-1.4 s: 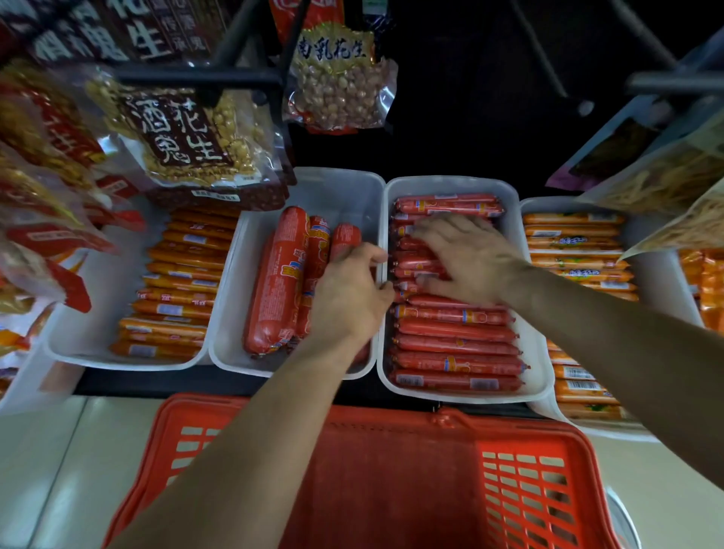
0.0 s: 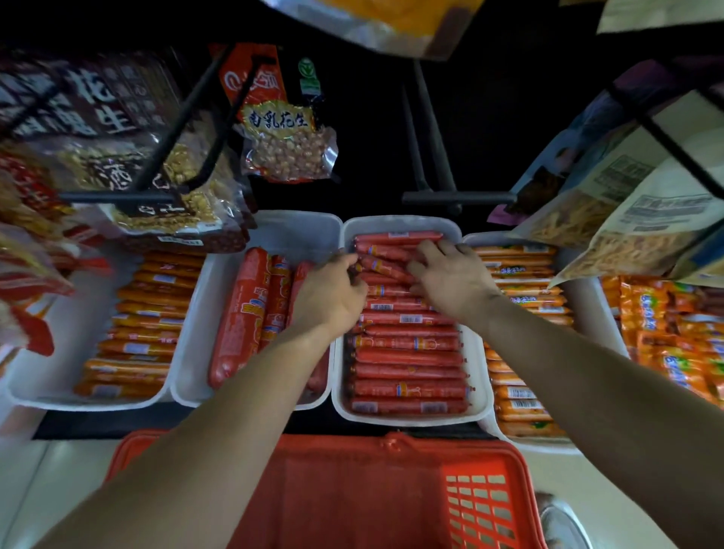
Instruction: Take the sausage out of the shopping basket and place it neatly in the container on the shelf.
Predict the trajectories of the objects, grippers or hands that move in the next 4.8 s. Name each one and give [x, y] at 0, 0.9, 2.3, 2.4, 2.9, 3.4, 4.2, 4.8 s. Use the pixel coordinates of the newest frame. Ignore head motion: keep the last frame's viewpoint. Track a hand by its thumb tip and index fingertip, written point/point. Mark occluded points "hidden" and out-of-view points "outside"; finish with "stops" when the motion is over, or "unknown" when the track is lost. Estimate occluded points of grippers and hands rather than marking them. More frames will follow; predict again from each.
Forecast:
thick red sausage: [276, 303] [276, 303] [276, 303] [269, 321] [284, 321] [282, 335] [283, 341] [271, 334]
thick red sausage: [301, 297] [301, 297] [277, 321] [273, 320] [294, 323] [292, 342] [289, 348] [291, 338]
thick red sausage: hidden hidden [291, 309] [283, 307] [304, 343] [300, 342] stops
thin red sausage: [387, 269] [402, 268] stops
left hand: [360, 274]/[356, 254] [241, 375]/[242, 333] [202, 355]/[204, 327] [203, 355]/[208, 328] [191, 336]/[186, 313] [193, 344]/[190, 316] [188, 344]/[188, 314] [241, 352]/[226, 310]
right hand: [411, 285]/[413, 263] [317, 381]/[324, 358] [266, 368]/[267, 330] [251, 363]/[247, 317] [240, 297]/[269, 258] [217, 289]/[255, 275] [197, 299]/[227, 266] [260, 287]/[293, 275]

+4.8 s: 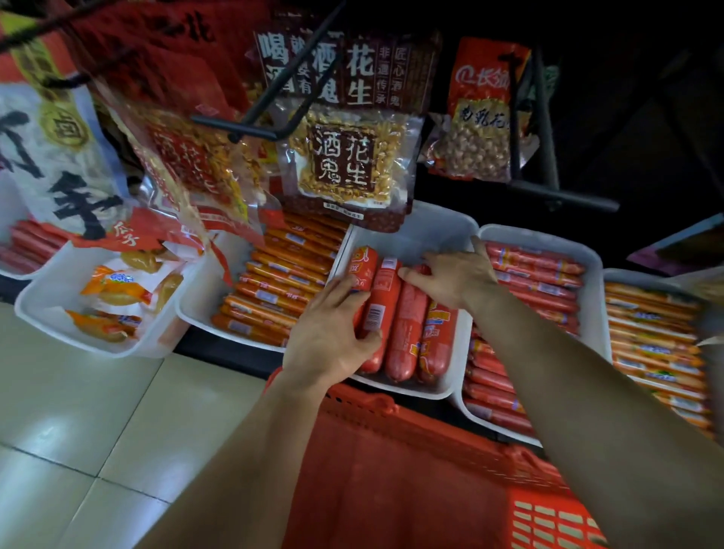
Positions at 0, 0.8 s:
right hand: [401, 270]/[417, 264] [387, 267]/[400, 249]

